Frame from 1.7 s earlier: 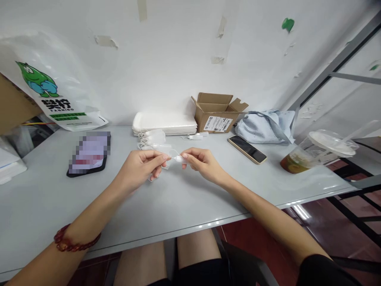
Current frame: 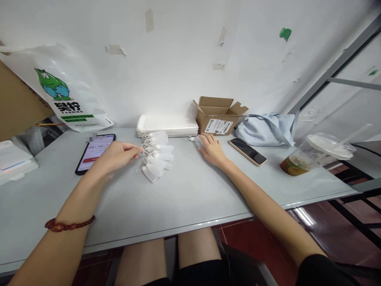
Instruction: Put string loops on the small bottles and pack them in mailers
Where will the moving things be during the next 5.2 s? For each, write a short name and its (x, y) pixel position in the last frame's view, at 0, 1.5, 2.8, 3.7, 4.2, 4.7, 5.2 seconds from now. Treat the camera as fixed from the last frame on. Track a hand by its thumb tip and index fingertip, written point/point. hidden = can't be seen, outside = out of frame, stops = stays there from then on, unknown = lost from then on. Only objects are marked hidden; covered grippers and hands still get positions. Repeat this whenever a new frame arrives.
small clear bottle with white cap: (196, 139) (185, 151) (184, 154) stops
left hand: (144, 150)/(143, 155) (168, 155)/(168, 160) (167, 154)/(163, 165) (166, 150)/(164, 159) (167, 151)/(163, 160) (167, 150)/(164, 160) (170, 152)/(166, 160)
right hand: (200, 147)/(198, 137) (188, 153)/(185, 148) (186, 157)/(185, 151) stops

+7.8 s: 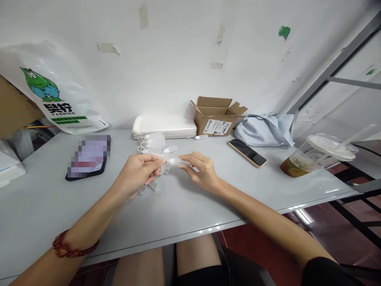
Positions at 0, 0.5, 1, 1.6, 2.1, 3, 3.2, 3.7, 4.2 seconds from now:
small clear bottle with white cap: (177, 161) (155, 147) (155, 146) (155, 146) hidden hidden hidden hidden hidden
small clear bottle with white cap: (202, 137) (204, 139) (201, 139) (202, 142) (201, 141) (180, 154) (179, 155) (182, 154) (176, 159)
left hand: (167, 161)/(162, 169) (143, 148)/(142, 150) (141, 146)/(140, 147) (141, 148)/(142, 145) (143, 148)/(144, 145) (163, 156)/(162, 162) (161, 156)/(163, 161) (164, 158)/(162, 164) (164, 155)/(159, 164)
right hand: (180, 165)/(176, 158) (204, 143)/(201, 135) (201, 143)/(200, 134) (205, 144)/(200, 137) (202, 145)/(196, 140) (184, 157)/(176, 152) (183, 158)/(175, 153) (185, 157)/(177, 153) (180, 162)/(172, 157)

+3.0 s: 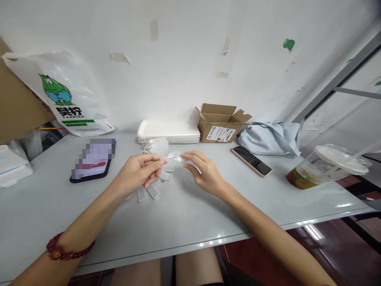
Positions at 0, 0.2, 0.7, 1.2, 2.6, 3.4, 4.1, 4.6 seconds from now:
small clear bottle with white cap: (184, 160) (183, 162) (186, 160) (179, 165) (178, 165) (179, 168) (181, 169) (168, 152)
left hand: (166, 162)/(165, 167) (164, 161)/(166, 166) (167, 163)/(165, 169) (168, 160)/(162, 169) (166, 158)/(158, 168) (171, 162)/(168, 171) (173, 164)/(169, 174) (154, 152)/(152, 156)
right hand: (187, 164)/(179, 159) (187, 165)/(179, 159) (188, 164)/(180, 159) (183, 168)/(175, 163) (182, 171)/(174, 163) (182, 173)/(176, 168) (183, 172)/(177, 167) (185, 167)/(181, 154)

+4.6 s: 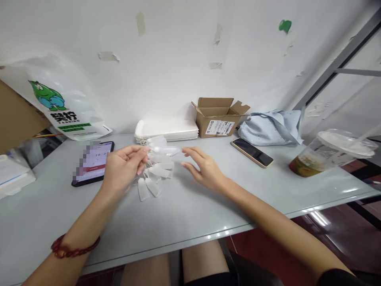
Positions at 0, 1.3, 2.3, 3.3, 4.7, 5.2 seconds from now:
white bubble mailer: (167, 127) (165, 128) (198, 151) (208, 150) (214, 146) (216, 147)
left hand: (152, 151)/(150, 155) (133, 139)/(135, 146) (174, 154)/(164, 162) (148, 146)/(149, 147) (185, 151)/(169, 159) (168, 136)/(170, 139)
right hand: (184, 164)/(179, 151) (193, 131)/(188, 133) (187, 163)/(191, 131) (199, 153)/(197, 141) (204, 147)/(204, 135) (204, 147)/(205, 136)

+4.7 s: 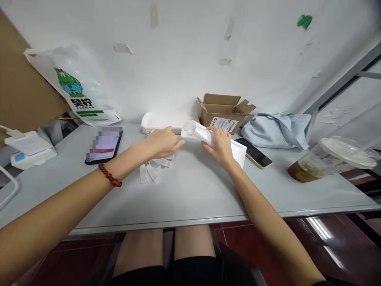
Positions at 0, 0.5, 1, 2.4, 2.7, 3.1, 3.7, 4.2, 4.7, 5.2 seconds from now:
small clear bottle with white cap: hidden hidden hidden (161, 135) (159, 135) (162, 133) (173, 141) hidden hidden hidden
white bubble mailer: (214, 141) (216, 143) (209, 146) (207, 147) (207, 147) (206, 147) (205, 148) (202, 148) (194, 147) (190, 140)
left hand: (185, 143)/(170, 148) (170, 128)/(173, 131) (164, 138)/(174, 139) (155, 145)/(154, 147) (151, 134)/(152, 136) (160, 132)/(159, 133) (172, 141)/(173, 139) (171, 140)/(174, 138) (177, 149)/(170, 151) (174, 137)/(176, 139)
right hand: (204, 142)/(206, 130) (205, 142)/(206, 131) (199, 147)/(198, 134) (197, 151)/(194, 136) (198, 150)/(196, 135) (196, 150)/(194, 135) (194, 151)/(191, 137) (192, 150)/(189, 138) (185, 151)/(182, 139) (192, 144)/(186, 132)

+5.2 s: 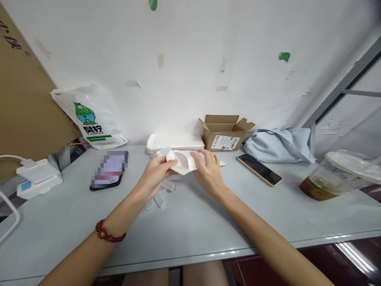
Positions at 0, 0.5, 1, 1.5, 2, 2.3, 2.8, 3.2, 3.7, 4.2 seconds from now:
white bubble mailer: (195, 161) (200, 162) (215, 155) (212, 166) (211, 164) (210, 164) (206, 158) (205, 160) stops
white bubble mailer: (175, 141) (175, 141) (175, 141) (175, 141) (175, 141) (175, 141) (175, 141) (175, 141) (178, 137) (183, 141)
left hand: (180, 159)/(181, 160) (181, 158)/(182, 156) (192, 158)/(192, 163) (189, 168)/(188, 165) (194, 179)/(196, 172) (196, 173)/(199, 171) (195, 163)/(192, 165) (183, 145)/(184, 145) (184, 142)/(186, 143) (160, 147)/(159, 138)
right hand: (198, 165)/(191, 153) (202, 163)/(192, 164) (203, 157)/(204, 144) (206, 173)/(204, 165) (210, 178)/(207, 174) (218, 172)/(213, 170) (212, 162)/(209, 161) (205, 169)/(206, 158) (201, 159)/(202, 146) (208, 158)/(204, 160)

